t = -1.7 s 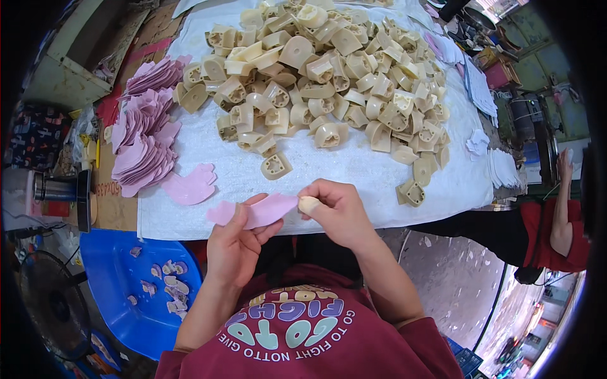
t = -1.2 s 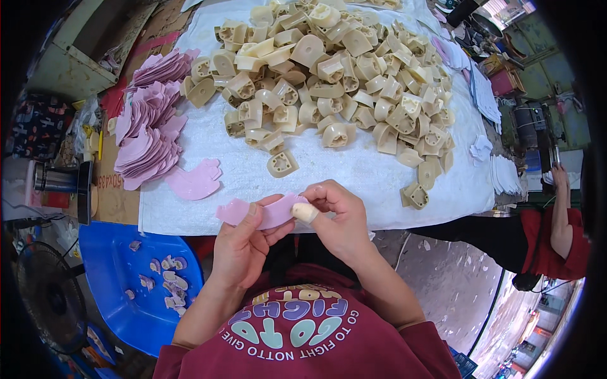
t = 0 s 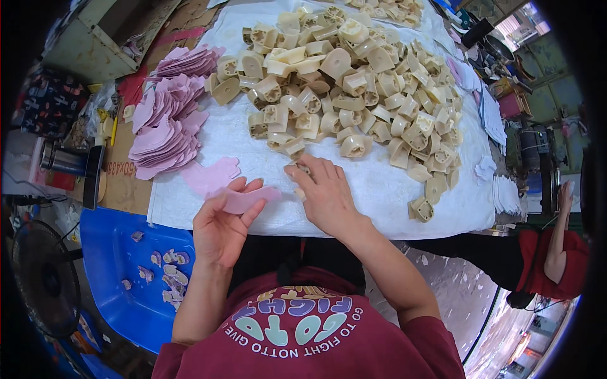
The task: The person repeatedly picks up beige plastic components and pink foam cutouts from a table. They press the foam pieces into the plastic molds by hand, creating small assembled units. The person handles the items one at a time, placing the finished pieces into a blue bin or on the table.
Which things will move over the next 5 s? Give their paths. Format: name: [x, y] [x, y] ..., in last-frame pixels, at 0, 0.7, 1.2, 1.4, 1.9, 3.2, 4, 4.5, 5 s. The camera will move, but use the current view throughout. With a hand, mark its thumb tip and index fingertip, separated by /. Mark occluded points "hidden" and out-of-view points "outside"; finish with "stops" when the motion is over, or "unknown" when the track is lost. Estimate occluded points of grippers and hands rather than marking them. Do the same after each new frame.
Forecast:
pink curved cutout: [242, 200] [295, 183] [295, 196] [299, 196] [294, 200] [305, 219] [306, 235] [326, 227] [316, 220]
beige plastic heel block: [303, 171] [287, 238] [317, 217] [317, 220] [320, 212] [321, 212] [311, 224] [316, 232] [320, 214]
left hand: [224, 193]/[241, 182] [273, 175]/[298, 166] [280, 189]/[300, 177] [291, 198]/[311, 181] [298, 199]/[312, 186] [299, 200]/[311, 197] [297, 237]/[295, 226] [303, 248]/[308, 239] [312, 228]/[316, 221]
right hand: [308, 190]/[295, 172] [295, 254]/[290, 221] [320, 224]/[328, 207] [324, 229]/[334, 213] [328, 222]/[333, 207] [318, 216]/[321, 206] [316, 248]/[318, 215] [347, 233]/[335, 225] [329, 232]/[331, 211]

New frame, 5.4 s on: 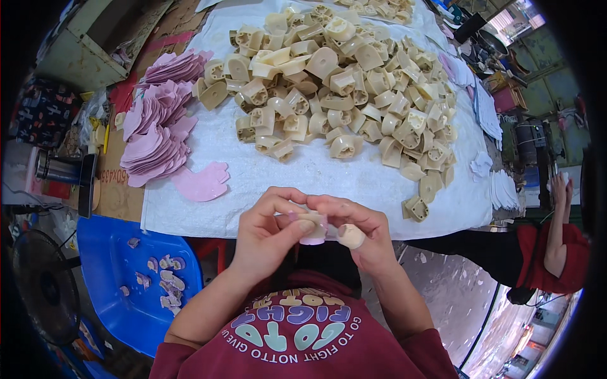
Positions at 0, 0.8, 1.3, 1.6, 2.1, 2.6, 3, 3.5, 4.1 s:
pink curved cutout: [313, 234] [312, 241] [308, 233] [309, 234] [322, 230] [313, 230] [319, 221] [335, 208] [322, 206]
beige plastic heel block: [309, 224] [310, 231] [305, 226] [305, 227] [314, 227] [301, 225] [300, 224] [313, 222] [274, 200]
left hand: [307, 226]/[304, 216] [309, 232]/[307, 225] [304, 226]/[302, 217] [301, 223]/[299, 215] [309, 231]/[307, 223] [300, 235]/[293, 213] [295, 233]/[302, 208] [307, 230]/[311, 213] [259, 205]/[254, 184]
right hand: [330, 233]/[322, 215] [332, 227]/[327, 220] [337, 213]/[332, 203] [326, 233]/[325, 217] [339, 217]/[328, 214] [371, 210]/[344, 197] [325, 231]/[321, 212] [349, 209]/[340, 207] [355, 207]/[341, 197]

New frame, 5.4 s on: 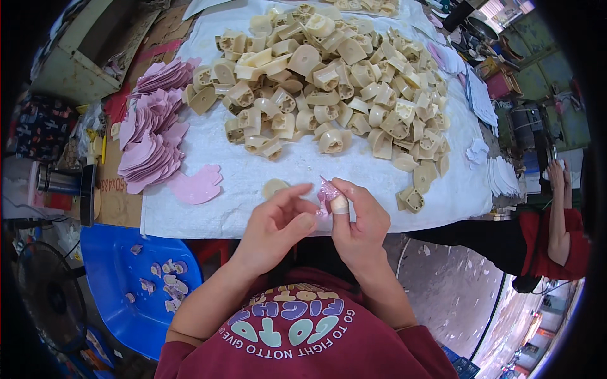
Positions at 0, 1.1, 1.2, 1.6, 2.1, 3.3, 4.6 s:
pink curved cutout: [325, 198] [278, 191] [285, 208] [296, 227] [293, 215] [298, 205] [313, 232]
left hand: [312, 221]/[313, 194] [265, 187]/[268, 185] [275, 198]/[277, 194] [297, 226]/[302, 219] [287, 213]/[291, 209] [289, 213]/[293, 207] [300, 217]/[304, 213]
right hand: [335, 198]/[336, 185] [354, 202]/[348, 193] [352, 202]/[353, 186] [309, 222]/[308, 195] [305, 224]/[311, 197] [312, 214]/[316, 185] [318, 210]/[320, 189]

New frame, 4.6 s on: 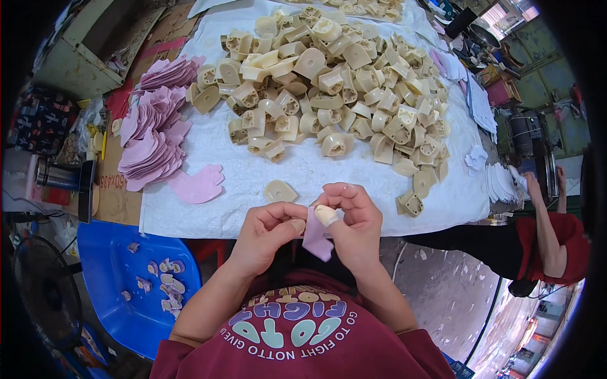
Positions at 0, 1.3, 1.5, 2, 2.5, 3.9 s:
pink curved cutout: [316, 235] [442, 196] stops
beige plastic heel block: [280, 192] [280, 192] [280, 192] [319, 187] [330, 184] hidden
pink curved cutout: [196, 188] [196, 188] [196, 188] [208, 182] [247, 191] [257, 205]
pink curved cutout: [198, 183] [198, 183] [198, 183] [207, 178] [240, 185] [239, 180]
left hand: [303, 219]/[307, 216] [219, 203]/[217, 189] [250, 215]/[251, 206] [212, 202]/[210, 191] [248, 212]/[254, 202] [249, 198]/[261, 190]
right hand: [321, 213]/[323, 193] [457, 204]/[465, 190] [354, 206]/[350, 182] [321, 203]/[317, 177] [274, 215]/[259, 188] [335, 197]/[311, 183]

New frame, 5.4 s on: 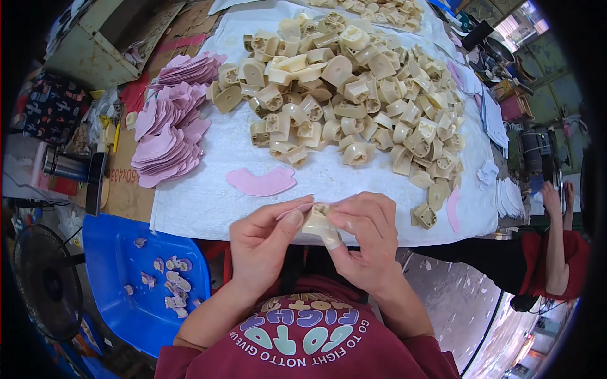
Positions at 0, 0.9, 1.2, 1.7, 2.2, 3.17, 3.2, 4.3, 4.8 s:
beige plastic heel block: [320, 220] [317, 229] [319, 230] [318, 228] [321, 224] [317, 217] [318, 214] [316, 232] [315, 210]
pink curved cutout: [295, 210] [330, 210] [313, 227] [305, 236] hidden hidden hidden [318, 245] [307, 210]
left hand: [295, 215]/[307, 203] [313, 227]/[317, 193] [304, 227]/[313, 206] [300, 218]/[313, 208] [313, 223]/[314, 217] [311, 229]/[317, 223] [311, 226]/[316, 220] [317, 232]/[315, 225] [295, 203]/[316, 192]
right hand: [331, 233]/[334, 217] [331, 235]/[325, 222] [331, 235]/[327, 221] [324, 233]/[321, 222] [322, 231]/[326, 218] [329, 230]/[326, 205] [326, 230]/[325, 203] [332, 232]/[333, 223] [328, 228]/[331, 218]

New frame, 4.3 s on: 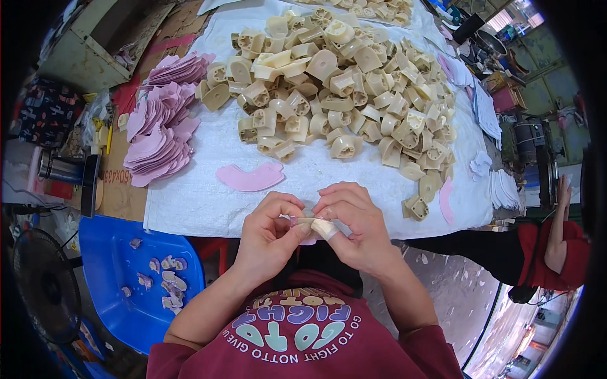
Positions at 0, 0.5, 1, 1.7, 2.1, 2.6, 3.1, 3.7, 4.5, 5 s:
beige plastic heel block: [305, 226] [303, 204] [303, 222] [308, 218] [305, 224] [301, 223] [312, 224] [314, 217] [311, 207] [317, 203]
pink curved cutout: [306, 238] [295, 203] [300, 235] [294, 215] [299, 222] [294, 220] [306, 222] [312, 206] [310, 193] [315, 192]
left hand: [307, 226]/[304, 219] [284, 197]/[305, 186] [287, 195]/[292, 169] [297, 216]/[301, 169] [306, 244]/[289, 170] [303, 241]/[286, 172] [301, 236]/[309, 204] [315, 232]/[304, 208] [315, 220]/[297, 200] [317, 219]/[314, 180]
right hand: [321, 226]/[322, 217] [317, 222]/[319, 211] [308, 214]/[294, 190] [311, 229]/[303, 194] [313, 216]/[296, 197] [318, 209]/[299, 194] [325, 212]/[316, 204] [327, 209]/[318, 198] [324, 210]/[316, 187] [330, 207]/[317, 221]

